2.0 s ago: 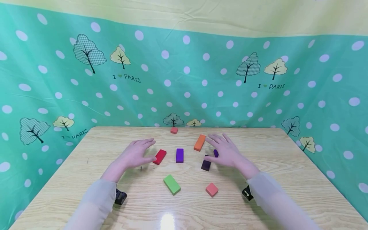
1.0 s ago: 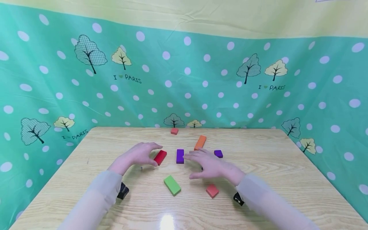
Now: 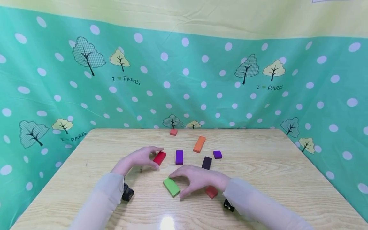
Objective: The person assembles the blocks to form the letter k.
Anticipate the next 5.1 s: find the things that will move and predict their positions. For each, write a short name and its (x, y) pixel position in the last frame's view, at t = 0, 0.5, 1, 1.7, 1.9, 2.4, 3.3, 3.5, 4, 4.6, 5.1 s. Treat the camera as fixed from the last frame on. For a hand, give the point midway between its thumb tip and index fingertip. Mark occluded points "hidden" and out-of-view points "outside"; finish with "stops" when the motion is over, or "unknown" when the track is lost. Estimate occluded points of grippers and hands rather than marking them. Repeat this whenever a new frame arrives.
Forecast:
green rectangular block: (171, 187) (171, 187) (170, 187) (167, 187) (165, 188) (163, 187) (160, 185) (160, 184) stops
left hand: (158, 159) (156, 159) (155, 159) (156, 160) (156, 160) (156, 160) (157, 163) (157, 163) (157, 165) stops
right hand: (171, 188) (170, 187) (168, 187) (165, 188) (163, 189) (161, 188) (159, 187) (159, 186) (159, 185) (158, 182) (158, 182)

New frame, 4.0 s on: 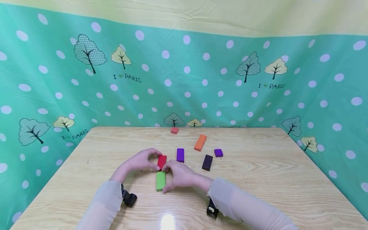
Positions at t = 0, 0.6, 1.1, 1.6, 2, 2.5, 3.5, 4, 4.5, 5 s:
orange rectangular block: (200, 142) (200, 142) (200, 142) (200, 142) (200, 142) (200, 142) (199, 143) (198, 144) (193, 144) (189, 143)
left hand: (158, 163) (159, 164) (159, 165) (159, 165) (159, 169) stops
right hand: (159, 183) (159, 180) (159, 180) (160, 177) (171, 163) (181, 147) (195, 142) (195, 142) (191, 141) (187, 140)

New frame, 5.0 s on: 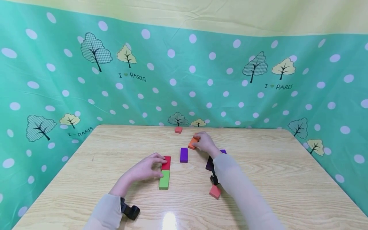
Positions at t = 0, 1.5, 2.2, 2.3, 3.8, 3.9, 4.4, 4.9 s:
orange rectangular block: (193, 143) (178, 144) (173, 147) (172, 147) (167, 149) stops
right hand: (191, 140) (176, 142) (170, 144) (169, 144) (163, 149) (163, 149) (164, 145) (167, 139)

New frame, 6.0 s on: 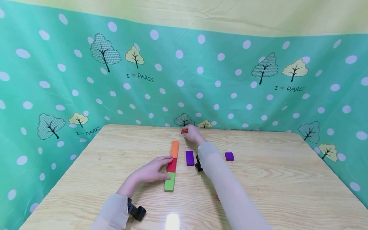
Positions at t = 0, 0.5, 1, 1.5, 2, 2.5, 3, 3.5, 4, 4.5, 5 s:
small coral square block: (185, 131) (184, 132) (182, 133) (181, 135) (178, 137) stops
right hand: (180, 133) (183, 132) (181, 133) (179, 135) (176, 136) (175, 138) (174, 139) (175, 138) (180, 142) (185, 147) (185, 155)

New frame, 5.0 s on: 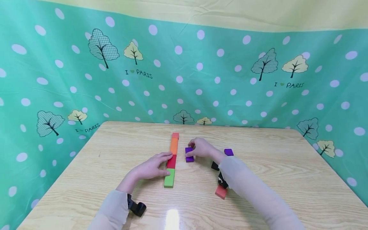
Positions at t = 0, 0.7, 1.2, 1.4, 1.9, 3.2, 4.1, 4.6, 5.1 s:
purple rectangular block: (189, 155) (190, 157) (188, 158) (188, 158) (187, 162) (184, 169) stops
right hand: (185, 152) (184, 154) (185, 157) (184, 157) (185, 160) (181, 169) (181, 170) (190, 164) (202, 162)

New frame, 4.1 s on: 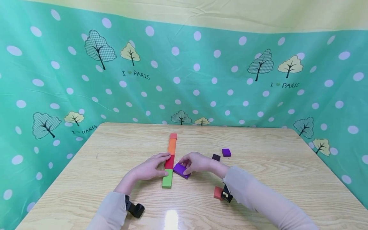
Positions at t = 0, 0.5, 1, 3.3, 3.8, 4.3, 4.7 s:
black rectangular block: (216, 158) (216, 158) (216, 158) (206, 165) (202, 164) (197, 163) (193, 162)
right hand: (179, 170) (187, 164) (200, 162) (201, 163) (196, 162) (191, 161) (187, 160)

